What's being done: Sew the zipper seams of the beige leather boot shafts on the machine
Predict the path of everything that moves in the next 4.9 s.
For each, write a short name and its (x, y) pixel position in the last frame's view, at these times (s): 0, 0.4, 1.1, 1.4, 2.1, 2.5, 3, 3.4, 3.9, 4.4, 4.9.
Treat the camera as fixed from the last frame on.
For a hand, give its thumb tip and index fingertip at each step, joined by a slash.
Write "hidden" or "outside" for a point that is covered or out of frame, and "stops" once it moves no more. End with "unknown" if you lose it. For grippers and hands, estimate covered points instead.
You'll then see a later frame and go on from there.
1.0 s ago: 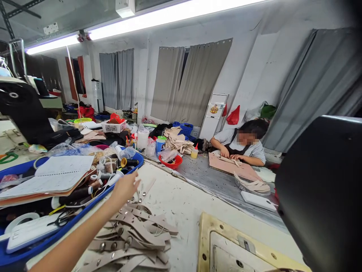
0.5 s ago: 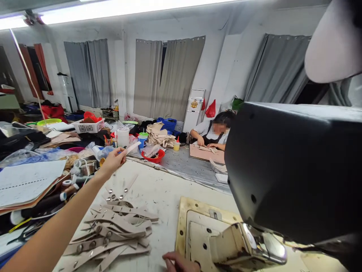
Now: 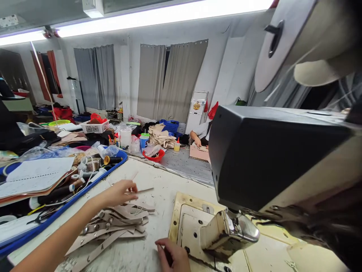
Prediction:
pile of beige studded leather straps: (110, 227) (112, 225) (111, 229) (115, 227) (114, 224) (107, 228) (109, 224) (112, 224) (116, 221) (113, 225) (113, 223)
left hand: (139, 198)/(137, 195) (120, 255)/(130, 231) (102, 209)/(109, 202) (123, 201)/(120, 204) (117, 199)/(123, 190) (106, 217)/(111, 207) (109, 199)/(110, 197) (118, 180)/(122, 181) (119, 188)/(127, 185) (112, 205)/(118, 196) (119, 197)/(118, 195)
right hand: (160, 245)/(154, 246) (129, 219)/(132, 215) (176, 248)/(176, 248) unknown

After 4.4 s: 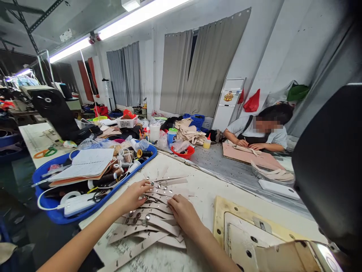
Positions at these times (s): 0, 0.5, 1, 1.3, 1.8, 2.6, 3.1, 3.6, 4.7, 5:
pile of beige studded leather straps: (152, 219) (153, 218) (154, 211) (157, 209) (157, 209) (153, 220) (148, 226) (150, 225) (153, 222) (149, 220)
left hand: (148, 199)/(153, 191) (155, 192)/(153, 190) (157, 180)/(152, 182) (152, 179)/(149, 176) (164, 185)/(160, 183) (152, 197)/(153, 196) (154, 193)/(153, 191) (149, 208)/(148, 207) (141, 211)/(150, 212) (132, 249)/(143, 232)
right hand: (169, 206)/(169, 207) (169, 196)/(171, 194) (180, 193)/(183, 196) (168, 178)/(170, 175) (178, 174)/(181, 172) (171, 198)/(172, 199) (166, 195)/(167, 194) (165, 211)/(166, 208) (176, 213)/(169, 216) (160, 242)/(153, 234)

